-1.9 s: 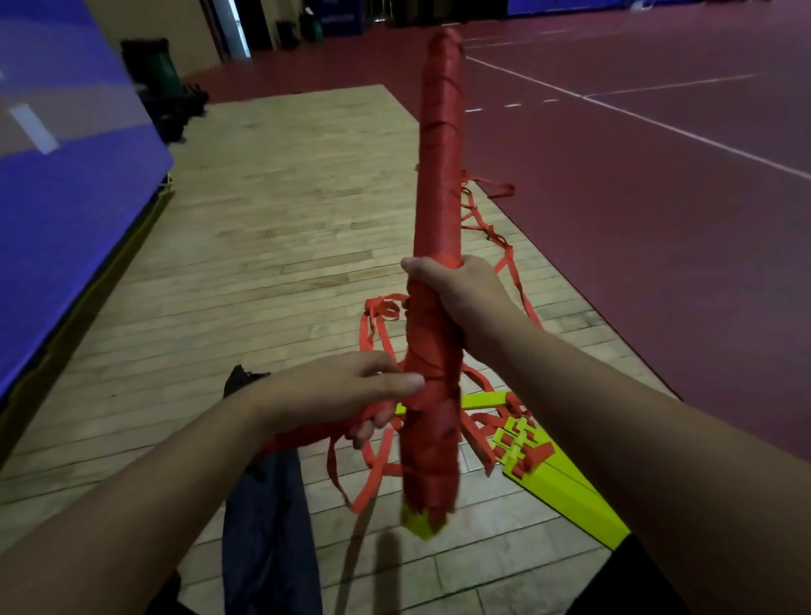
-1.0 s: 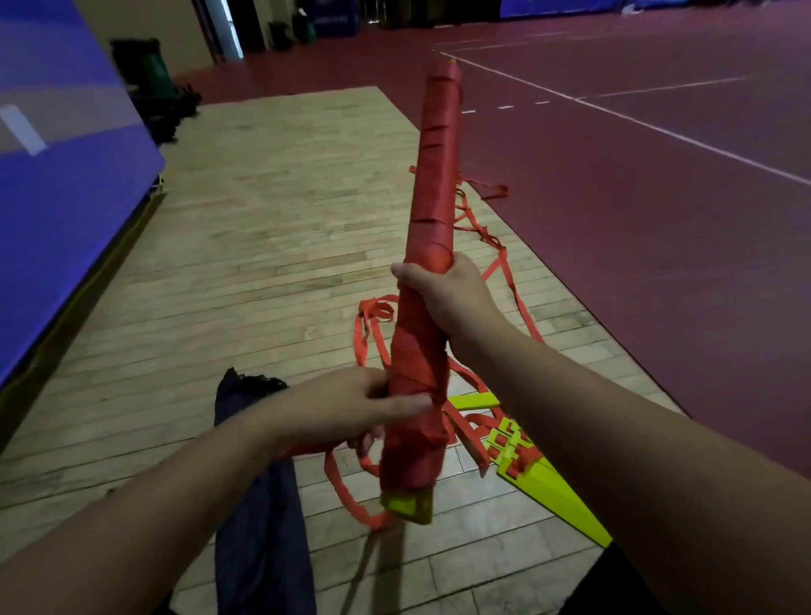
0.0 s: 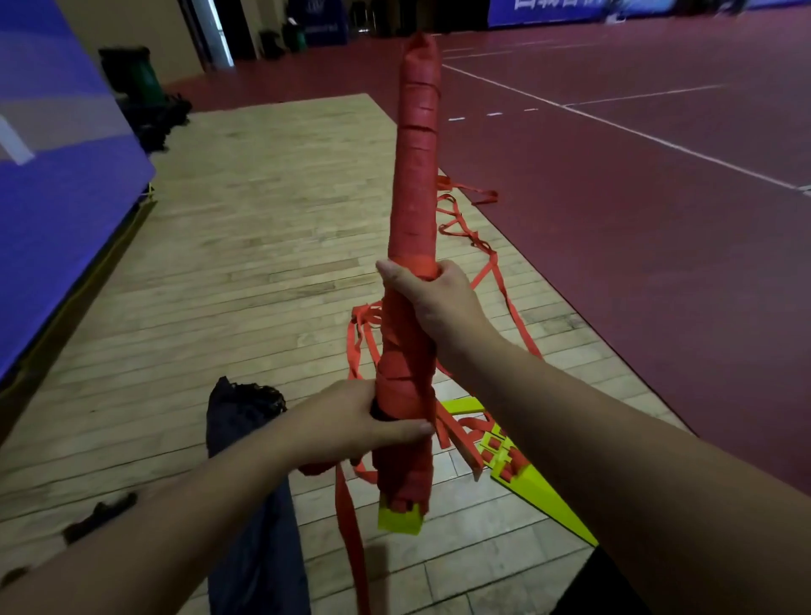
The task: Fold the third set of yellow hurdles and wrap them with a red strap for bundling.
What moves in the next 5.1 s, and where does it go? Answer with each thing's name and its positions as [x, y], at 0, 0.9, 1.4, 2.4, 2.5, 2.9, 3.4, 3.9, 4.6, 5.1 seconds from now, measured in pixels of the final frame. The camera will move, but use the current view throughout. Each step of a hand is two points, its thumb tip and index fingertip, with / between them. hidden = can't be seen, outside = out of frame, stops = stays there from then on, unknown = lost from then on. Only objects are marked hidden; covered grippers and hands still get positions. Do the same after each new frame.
yellow hurdle bundle wrapped in red strap: [409, 292] [425, 284] [419, 279] [407, 269] [409, 288] [417, 274] [411, 305] [434, 252] [405, 282] [404, 251]
left hand: [437, 423]/[423, 411] [395, 425]/[408, 426] [445, 403]/[429, 389] [404, 389]/[411, 388] [403, 396]/[418, 399] [418, 412]/[401, 410] [392, 440]/[423, 424] [415, 425]/[392, 386] [369, 411]/[360, 426] [405, 397]/[374, 383]
right hand: [371, 261]/[401, 270] [391, 258]/[415, 253] [404, 231]/[415, 245] [414, 205]/[387, 237] [410, 213]/[369, 248] [373, 262]/[397, 278] [410, 223]/[377, 260] [394, 232]/[418, 253] [378, 233]/[376, 272] [397, 236]/[383, 258]

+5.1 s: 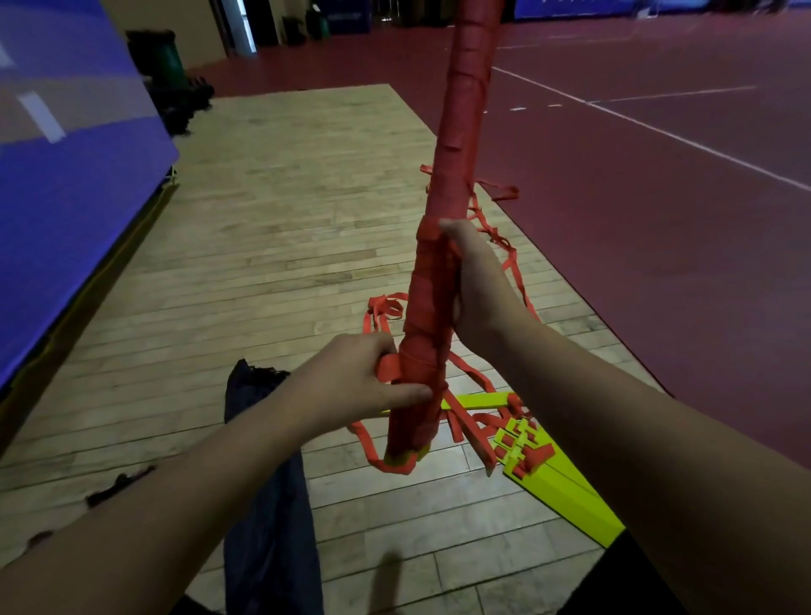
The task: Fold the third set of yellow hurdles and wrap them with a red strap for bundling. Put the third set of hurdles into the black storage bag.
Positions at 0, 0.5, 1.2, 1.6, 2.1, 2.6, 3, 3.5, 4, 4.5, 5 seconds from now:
yellow hurdle bundle wrapped in red strap: [441, 241] [444, 281] [406, 266] [311, 250] [232, 348] [178, 459] [195, 463] [217, 389] [336, 294] [414, 288] [399, 261]
black storage bag: [118, 488] [118, 488] [118, 488] [118, 488] [118, 488] [96, 558] [127, 562] [93, 494] [269, 443] [377, 406] [355, 387]
left hand: [436, 386]/[406, 371] [414, 370]/[404, 383] [414, 355]/[399, 354] [340, 354]/[351, 339] [129, 406]/[122, 422] [146, 559]/[124, 550] [164, 581]/[161, 576] [154, 464]/[149, 465] [298, 365]/[330, 325] [359, 350]/[387, 314] [323, 298]/[361, 369]
right hand: [434, 225]/[418, 247] [410, 257]/[417, 263] [423, 228]/[421, 245] [337, 273]/[310, 325] [241, 364]/[267, 413] [182, 467]/[215, 505] [191, 474]/[227, 501] [211, 435]/[243, 449] [332, 338]/[339, 359] [404, 310]/[404, 333] [390, 292]/[379, 316]

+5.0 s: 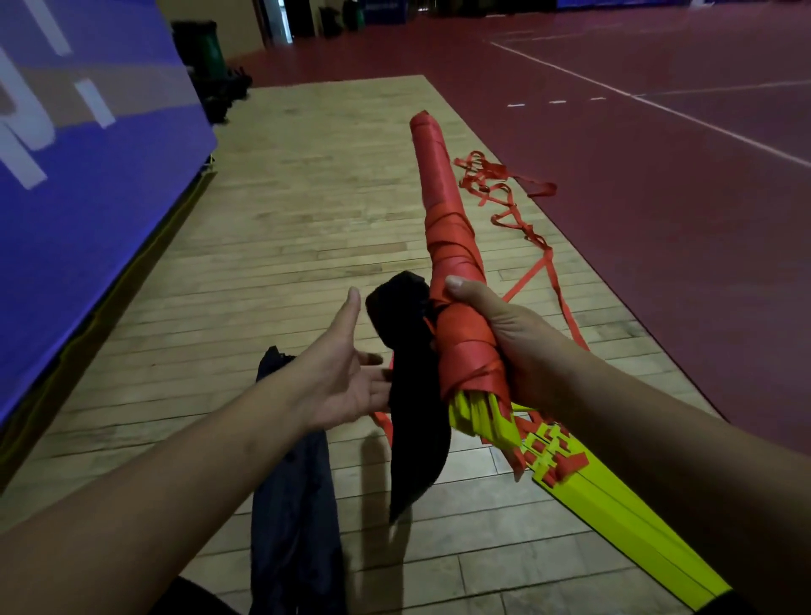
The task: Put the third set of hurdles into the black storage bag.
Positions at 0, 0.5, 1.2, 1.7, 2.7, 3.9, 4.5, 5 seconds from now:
yellow hurdle bundle wrapped in red strap: [454, 254] [433, 263] [439, 244] [437, 244] [414, 262] [447, 261] [347, 325] [337, 358]
black storage bag: [416, 387] [396, 385] [394, 377] [366, 410] [384, 439] [377, 392] [306, 380] [248, 349]
left hand: [368, 289]/[400, 365] [374, 323]/[372, 296] [379, 328]/[373, 330] [359, 343]/[372, 332] [388, 317]/[406, 316] [358, 305]/[382, 330] [211, 260]/[236, 260] [160, 204]/[160, 217]
right hand: [444, 286]/[427, 311] [425, 311]/[427, 332] [425, 298]/[436, 317] [421, 290]/[434, 315] [391, 288]/[385, 313] [435, 303]/[435, 323] [377, 401]/[398, 393] [376, 437]/[393, 416]

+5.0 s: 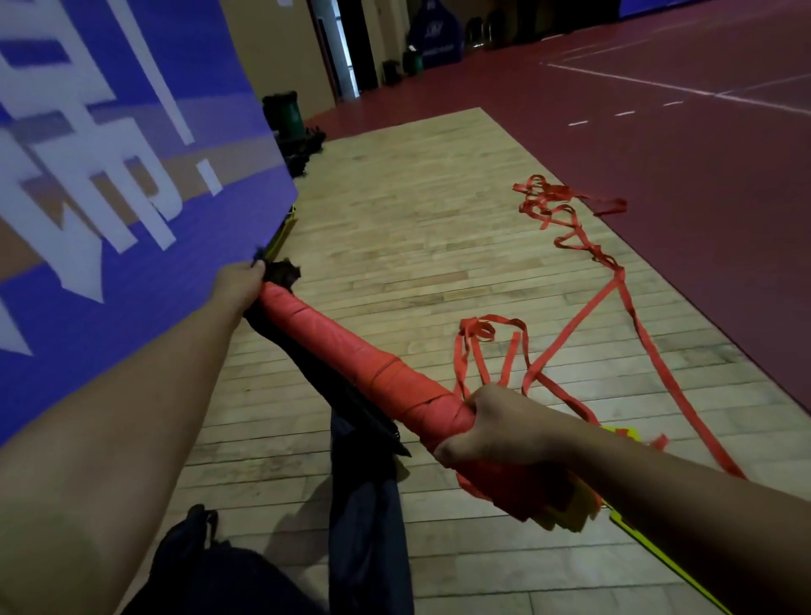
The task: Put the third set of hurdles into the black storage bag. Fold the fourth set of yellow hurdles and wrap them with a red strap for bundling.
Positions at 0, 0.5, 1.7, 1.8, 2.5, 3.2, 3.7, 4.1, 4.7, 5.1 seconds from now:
yellow hurdle bundle wrapped in red strap: [399, 387] [414, 369] [458, 373] [450, 348] [422, 386] hidden hidden hidden hidden hidden
black storage bag: [327, 378] [330, 344] [417, 386] [432, 388] [433, 478] [424, 493] [339, 456] [302, 402] [281, 404] [309, 437]
left hand: [261, 262]/[260, 271] [370, 291]/[379, 297] [426, 348]/[456, 349] [414, 342]/[442, 340] [386, 348]/[405, 356] [412, 348]/[425, 361] [336, 292]/[353, 305] [355, 390]/[377, 406] [323, 414]/[339, 439] [316, 466]/[314, 470]
right hand: [434, 458]/[451, 440] [429, 426]/[455, 426] [456, 329]/[444, 358] [470, 331]/[457, 367] [445, 393]/[450, 401] [393, 431]/[419, 366] [380, 390]/[390, 373] [341, 287]/[361, 298] [326, 483]/[338, 492] [333, 501]/[340, 500]

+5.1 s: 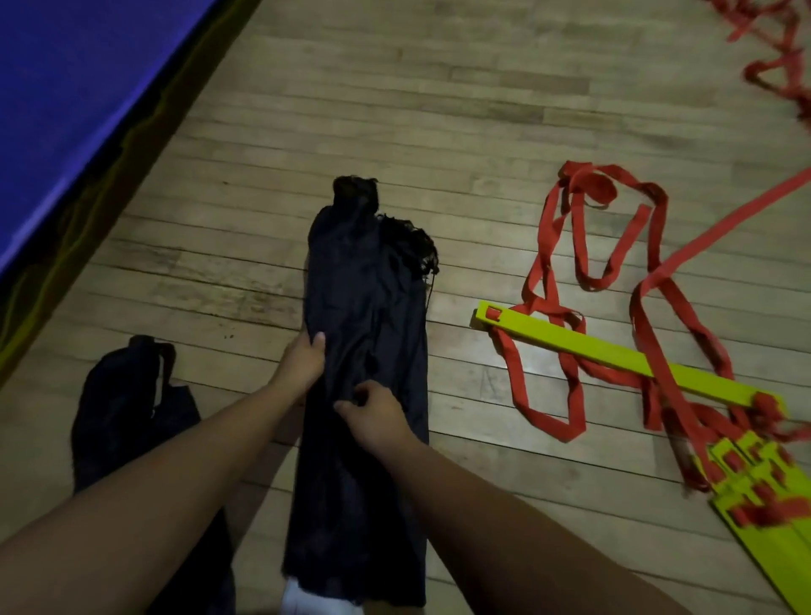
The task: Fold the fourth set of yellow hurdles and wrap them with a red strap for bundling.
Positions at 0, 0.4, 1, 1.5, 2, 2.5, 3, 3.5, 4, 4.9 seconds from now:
thin yellow hurdle set with loose red strap: [621, 358] [621, 358] [620, 362] [686, 330] outside hidden hidden hidden outside hidden
left hand: [320, 332]/[314, 332] [455, 330]/[450, 320] [529, 360]/[533, 326] [602, 305]/[622, 277] unknown
right hand: [342, 400]/[352, 394] [544, 376]/[551, 391] [634, 399]/[639, 385] [687, 352]/[706, 336] outside unknown

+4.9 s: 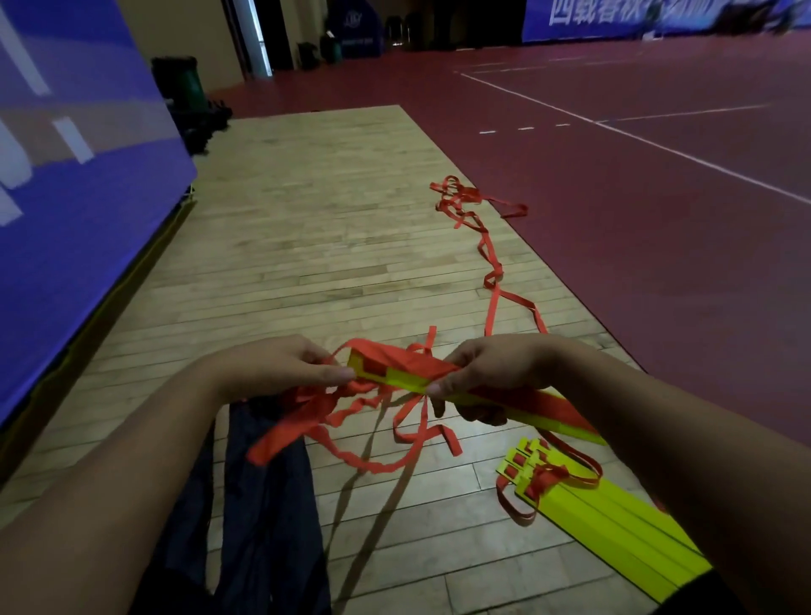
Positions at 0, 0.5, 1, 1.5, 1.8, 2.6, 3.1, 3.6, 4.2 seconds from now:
thin yellow hurdle set with loose red strap: [482, 393] [485, 398] [467, 408] [453, 410] [440, 426] [463, 416] [437, 417] [453, 419] [426, 379]
left hand: [361, 372]/[349, 392] [335, 296]/[356, 317] [361, 326]/[376, 329] [360, 288]/[357, 329] [368, 287]/[360, 333] [352, 289]/[363, 315] [348, 277]/[368, 300] [365, 292]/[369, 323] [376, 308]/[376, 340]
right hand: [428, 390]/[439, 408] [416, 357]/[425, 382] [394, 347]/[401, 369] [372, 352]/[385, 362] [375, 373]/[371, 372] [366, 344]/[384, 346] [382, 351]/[375, 359] [371, 366]/[376, 356] [385, 359]/[389, 356]

